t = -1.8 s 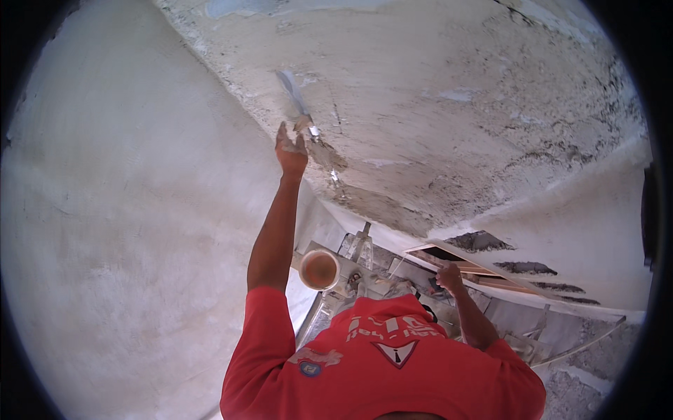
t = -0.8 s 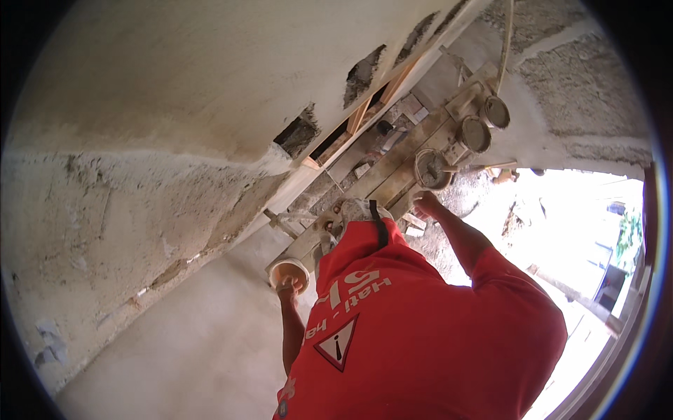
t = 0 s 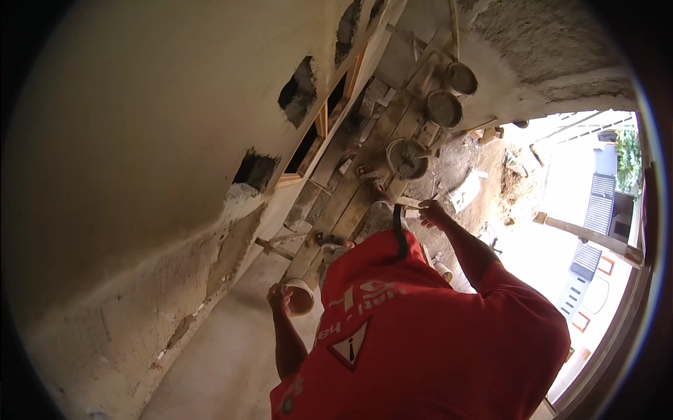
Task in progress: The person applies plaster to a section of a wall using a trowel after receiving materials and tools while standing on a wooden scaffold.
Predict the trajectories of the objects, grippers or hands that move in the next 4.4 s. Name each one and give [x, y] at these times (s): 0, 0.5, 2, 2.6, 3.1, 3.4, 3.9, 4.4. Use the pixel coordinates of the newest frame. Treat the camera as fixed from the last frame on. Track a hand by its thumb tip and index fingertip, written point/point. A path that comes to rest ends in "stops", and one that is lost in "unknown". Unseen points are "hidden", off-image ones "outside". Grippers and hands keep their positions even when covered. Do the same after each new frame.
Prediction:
bucket of grey mortar with wire handle: [407, 159] [407, 159] [404, 156] [401, 155] [357, 162] [322, 189] [323, 240] [321, 257]
metal trowel with wooden handle: [415, 159] [415, 159] [415, 159] [438, 171] [425, 165] [414, 151] [416, 124] [373, 139]
left hand: [280, 284]/[280, 282] [314, 237]/[312, 236] [394, 156]/[385, 153] [413, 162]/[411, 162] [367, 173]/[368, 176] [326, 196]/[328, 195] [338, 237]/[331, 238] [334, 248]/[329, 249]
right hand: [419, 211]/[418, 206] [432, 175]/[427, 166] [416, 178]/[420, 180] [443, 185]/[441, 192] [431, 188]/[433, 194] [426, 171]/[428, 171] [429, 127]/[433, 125] [389, 145]/[390, 140]

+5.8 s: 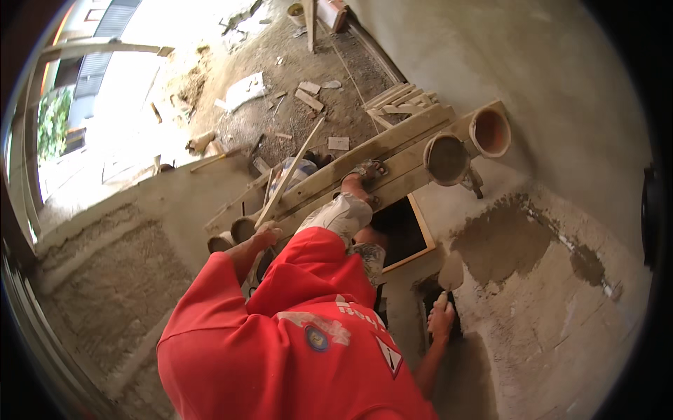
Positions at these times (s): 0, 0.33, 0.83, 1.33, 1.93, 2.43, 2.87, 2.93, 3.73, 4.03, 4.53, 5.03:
metal trowel with wooden handle: [449, 283] [458, 256] [458, 238] [435, 241] [433, 239] [439, 265] [455, 260] [462, 260] [472, 246] [470, 244] [465, 259] [464, 278]
long wooden straightedge: [291, 172] [291, 172] [291, 172] [284, 175] [283, 162] [276, 139] [324, 108] [333, 103] [328, 104] [332, 93] [356, 72] [396, 78]
left hand: [279, 231]/[279, 232] [289, 250]/[289, 248] [274, 239]/[263, 234] [271, 225]/[262, 219] [269, 195]/[267, 198] [247, 155]/[246, 160] [305, 115]/[301, 123] [315, 111]/[311, 119] [306, 117]/[305, 133] [314, 98]/[309, 117] [343, 65]/[335, 80] [400, 88]/[393, 89]
right hand: [438, 301]/[437, 304] [450, 278]/[450, 278] [452, 262]/[455, 262] [427, 259]/[431, 260] [424, 261]/[427, 262] [432, 282]/[435, 281] [455, 277]/[456, 276] [461, 276]/[462, 275] [473, 262]/[472, 263] [472, 259]/[471, 260] [467, 273]/[465, 274] [463, 287]/[462, 290]

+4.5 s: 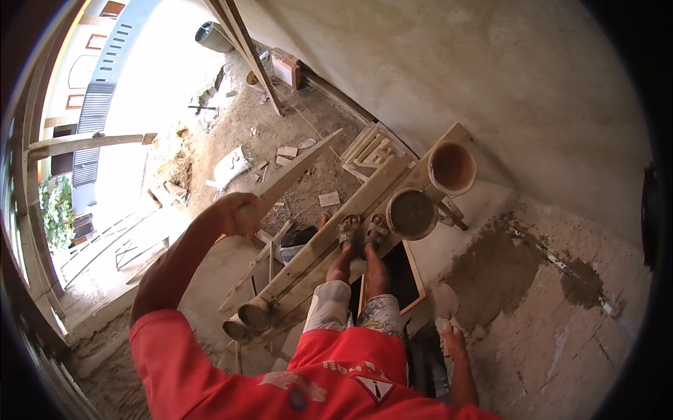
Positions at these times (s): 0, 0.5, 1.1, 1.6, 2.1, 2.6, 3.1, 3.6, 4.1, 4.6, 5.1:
metal trowel with wooden handle: [447, 312] [451, 323] [433, 320] [439, 322] [435, 321] [432, 304] [419, 226] [430, 220] [420, 224] stops
long wooden straightedge: [290, 175] [347, 147] [368, 152] [379, 143] [377, 141] [389, 143] stops
left hand: [259, 199]/[260, 209] [344, 167]/[339, 168] [377, 158]/[377, 162] [401, 142]/[397, 146] [412, 145]/[407, 146] [399, 146]/[388, 144] [353, 225]/[352, 227] [373, 255]/[373, 250] [382, 274]/[382, 265] [391, 275]/[393, 266] [392, 264]/[395, 251]
right hand: [443, 332]/[444, 331] [444, 343]/[446, 343] [428, 341]/[430, 342] [432, 342]/[438, 340] [430, 341]/[433, 337] [424, 325]/[428, 324] [422, 244]/[424, 238] [428, 238]/[430, 234] [411, 237]/[413, 235] [411, 234]/[413, 231] [418, 230]/[420, 231]

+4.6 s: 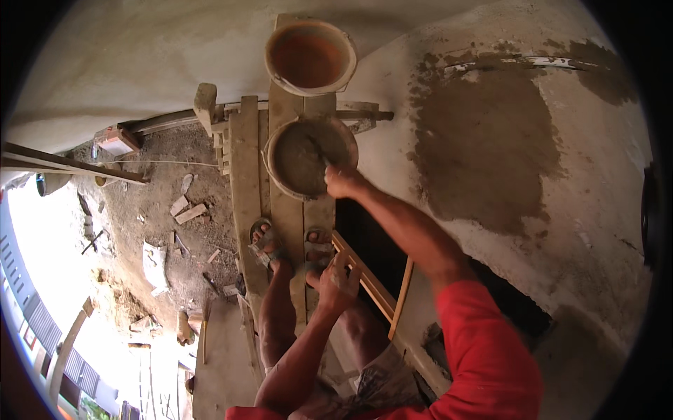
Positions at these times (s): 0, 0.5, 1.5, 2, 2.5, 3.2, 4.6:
bucket of grey mortar with wire handle: [311, 156] [311, 156] [311, 156] [311, 156] [302, 162] stops
metal trowel with wooden handle: [321, 155] [316, 160] [307, 158] [338, 147] [320, 156] [320, 162] [318, 171]
left hand: [354, 267]/[345, 253] [340, 258]/[326, 236] [243, 176]/[230, 159] [249, 174]/[239, 165] [269, 177]/[272, 171] [269, 176]/[272, 167] [270, 174]/[273, 163]
right hand: [327, 185]/[327, 179] [331, 174]/[334, 172] [333, 170]/[324, 161] [372, 164]/[364, 155] [342, 175]/[336, 166] [339, 175]/[330, 169] [340, 170]/[340, 169]

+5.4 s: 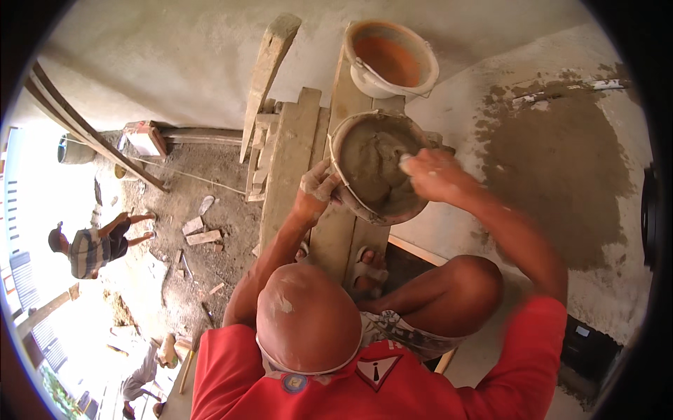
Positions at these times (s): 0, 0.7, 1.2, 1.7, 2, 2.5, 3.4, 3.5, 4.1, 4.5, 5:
metal trowel with wooden handle: [397, 160] [415, 165] [414, 182] [408, 174] [415, 182] [404, 168] [406, 181] [412, 166] [411, 190] [461, 198] [413, 195]
left hand: [341, 172]/[345, 159] [300, 166]/[283, 148] [309, 174]/[292, 149] stops
right hand: [418, 183]/[418, 177] [435, 188]/[431, 185] [434, 196]/[428, 192] [429, 193]/[427, 191] [448, 203]/[442, 200] [428, 184]/[428, 181] [433, 205]/[422, 190] [436, 200]/[424, 179] [433, 208]/[422, 193] [487, 217]/[489, 202] [428, 205]/[433, 198]

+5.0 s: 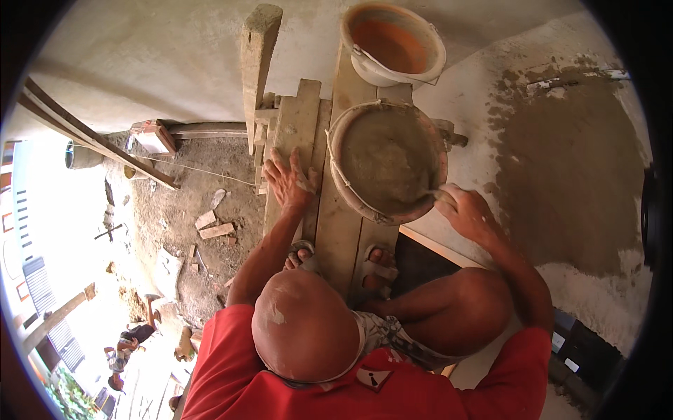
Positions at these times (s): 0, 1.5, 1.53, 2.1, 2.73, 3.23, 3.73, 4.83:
metal trowel with wooden handle: [421, 192] [589, 117] [590, 116] [457, 158] [422, 186] [420, 170] [499, 82] [430, 159]
right hand: [437, 203]/[442, 194] [571, 122]/[573, 125] [578, 121]/[580, 123] [486, 188]/[482, 171] [439, 204]/[442, 188] [437, 198]/[442, 182] [527, 128]/[516, 113] [452, 178]/[450, 166]

